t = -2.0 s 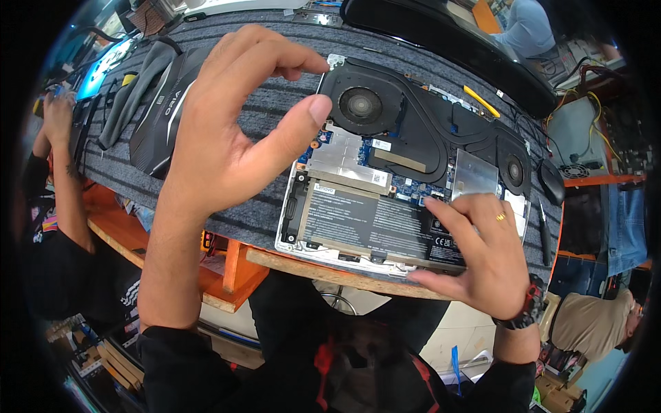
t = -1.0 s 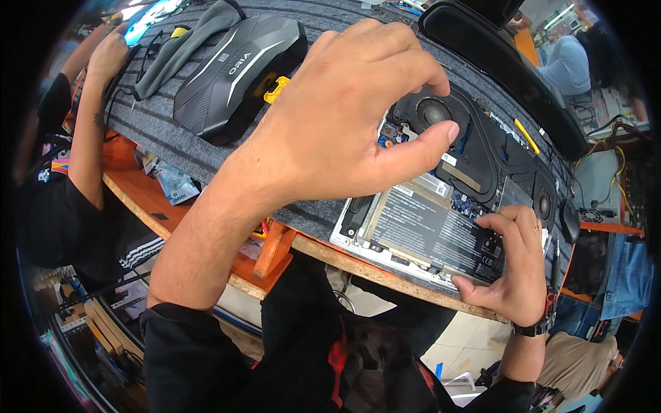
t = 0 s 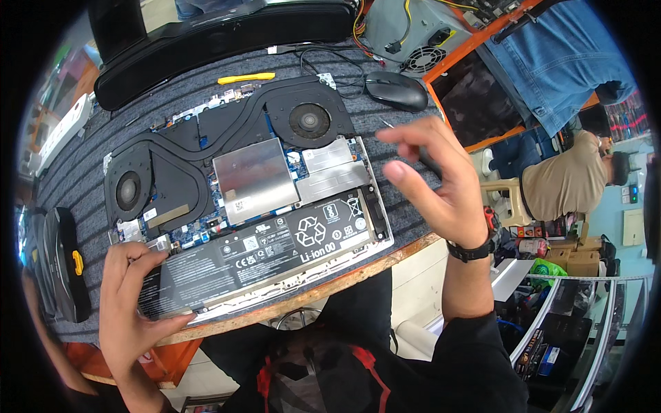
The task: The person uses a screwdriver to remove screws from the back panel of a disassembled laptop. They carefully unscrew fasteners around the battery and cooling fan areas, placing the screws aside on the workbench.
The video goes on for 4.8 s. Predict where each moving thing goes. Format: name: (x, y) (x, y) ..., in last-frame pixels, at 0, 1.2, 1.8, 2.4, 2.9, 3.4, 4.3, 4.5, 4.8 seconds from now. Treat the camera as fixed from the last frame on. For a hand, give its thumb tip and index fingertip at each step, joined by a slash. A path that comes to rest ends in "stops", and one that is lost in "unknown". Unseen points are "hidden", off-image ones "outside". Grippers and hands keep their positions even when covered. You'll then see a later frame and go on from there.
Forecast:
black-handled screwdriver: (426, 160) (426, 160) (426, 160) (426, 160) (484, 135) (442, 177) stops
left hand: (182, 319)/(159, 260) (191, 347)/(147, 274) (189, 340)/(147, 267) (157, 307)/(133, 259) (116, 252)/(114, 235) (95, 250)/(96, 243) (99, 273)/(100, 272) stops
right hand: (388, 169)/(389, 139) (375, 264)/(375, 192) (375, 264)/(378, 187) (432, 166)/(445, 141) (495, 148)/(494, 126) (446, 160)/(465, 129) (438, 172)/(454, 141) stops

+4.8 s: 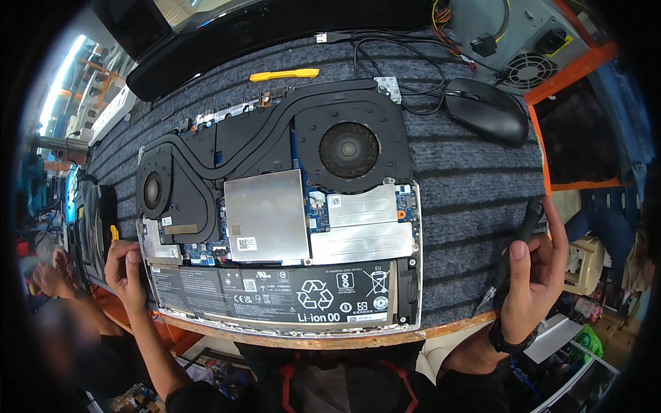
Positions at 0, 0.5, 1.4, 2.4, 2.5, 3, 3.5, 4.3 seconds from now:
black-handled screwdriver: (513, 251) (513, 248) (542, 233) outside (225, 404) (193, 388) (183, 390) (124, 292)
left hand: (131, 251)/(134, 247) (131, 250)/(134, 247) (139, 105)/(138, 103) (176, 381)/(174, 373) (181, 367)/(184, 359) (176, 353)/(180, 350) (175, 346)/(180, 345) (174, 339)/(164, 313)
right hand: (514, 242)/(546, 203) (518, 237)/(548, 198) (567, 222)/(586, 190) outside outside/(313, 412) outside/(208, 398) outside/(193, 412) (121, 313)/(75, 246)

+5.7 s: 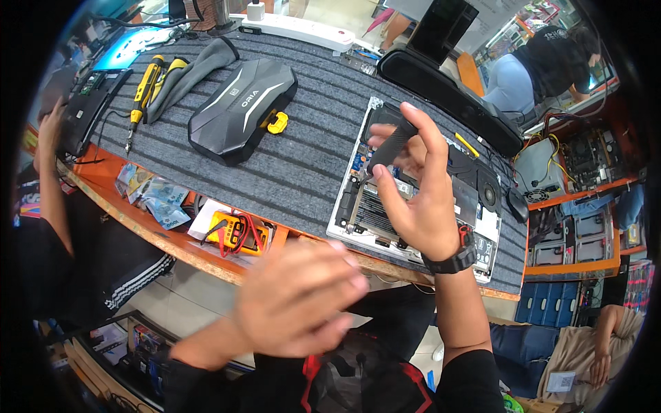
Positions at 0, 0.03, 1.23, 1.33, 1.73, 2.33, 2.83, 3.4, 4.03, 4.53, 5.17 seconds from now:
black-handled screwdriver: (387, 151) (388, 150) hidden hidden hidden hidden hidden hidden (453, 144) (466, 206) (463, 220)
left hand: (342, 302)/(363, 276) (327, 281)/(347, 255) (339, 55)/(331, 51) (337, 56)/(331, 51) (325, 47)/(324, 43) (298, 40)/(300, 33) (297, 63)/(299, 55) (297, 63)/(299, 54) (309, 76)/(313, 70) (353, 122)/(352, 123) (358, 131)/(352, 132)
right hand: (372, 171)/(403, 113) (370, 172)/(401, 113) (365, 170)/(371, 111) (365, 170)/(379, 108) (357, 163)/(370, 104) (336, 148)/(342, 116) (336, 131)/(335, 103) (348, 147)/(343, 117) (447, 168)/(455, 143) (464, 226)/(472, 200) (463, 229)/(482, 210)

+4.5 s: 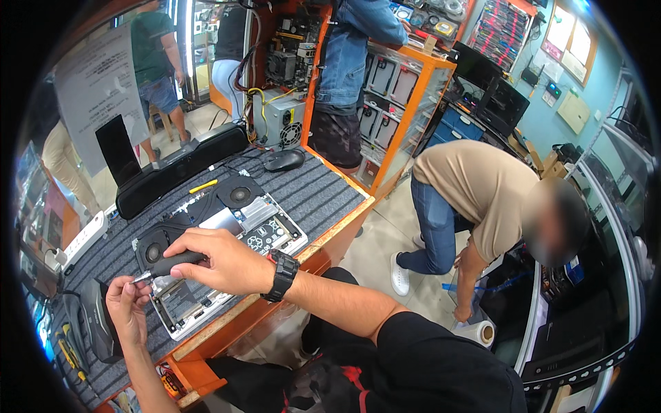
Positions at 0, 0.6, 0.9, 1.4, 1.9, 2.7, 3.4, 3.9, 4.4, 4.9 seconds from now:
black-handled screwdriver: (168, 265) (169, 276) (179, 265) (240, 216) (292, 219) (287, 223) stops
left hand: (125, 281)/(129, 279) (128, 283)/(132, 283) (138, 284)/(141, 280) (132, 277)/(141, 257) (123, 275)/(134, 258) (124, 275)/(137, 260) (97, 272)/(107, 256) (108, 234)/(105, 231) stops
right hand: (178, 275)/(173, 254) (182, 275)/(168, 261) (186, 272)/(181, 254) (253, 220)/(240, 206) (307, 214)/(290, 210) (300, 219)/(285, 215) (294, 210)/(288, 193) (298, 216)/(285, 202) (297, 217)/(288, 202) (297, 221)/(283, 206)

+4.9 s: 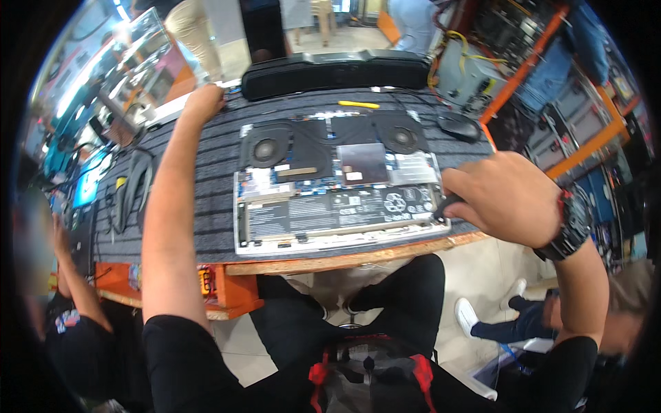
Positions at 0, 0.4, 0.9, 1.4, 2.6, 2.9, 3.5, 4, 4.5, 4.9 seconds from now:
black-handled screwdriver: (444, 210) (442, 209) (416, 186) (362, 175) (334, 166) (315, 219) (307, 222) (298, 233) (294, 234) (287, 231)
left hand: (219, 103)/(217, 102) (217, 98)/(213, 96) (251, 149)/(254, 139) (276, 183)/(279, 169) (251, 167)/(275, 144) (208, 131)/(241, 118) (211, 125)/(246, 118) (202, 96)/(206, 97) (223, 98)/(224, 95) (221, 99)/(222, 97)
right hand: (463, 215)/(458, 189) (458, 208)/(454, 192) (431, 198)/(434, 172) (377, 191)/(383, 161) (345, 182)/(348, 153) (342, 220)/(317, 205) (325, 223)/(317, 205) (313, 222)/(318, 199) (317, 230)/(316, 203) (301, 228)/(309, 204)

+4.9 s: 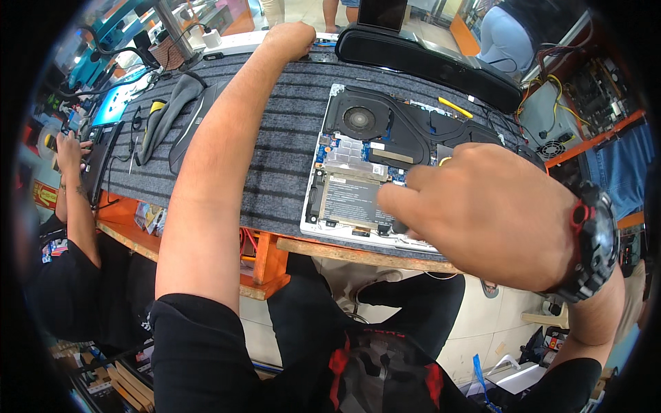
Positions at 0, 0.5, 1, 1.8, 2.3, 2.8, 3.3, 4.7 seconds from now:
black-handled screwdriver: (399, 226) (394, 232) (473, 120) (409, 96) (392, 150) (347, 211) (343, 211) (327, 215)
left hand: (301, 47)/(303, 45) (314, 43)/(311, 38) (336, 86)/(350, 81) (284, 48)/(313, 54) (214, 28)/(288, 15) (213, 33)/(284, 20) (227, 27)/(285, 22) (310, 51)/(314, 46)
right hand: (418, 228)/(435, 205) (428, 238)/(424, 216) (505, 151)/(509, 113) (436, 140)/(446, 92) (422, 165)/(413, 124) (376, 216)/(355, 195) (359, 193)/(367, 167) (336, 224)/(361, 190)

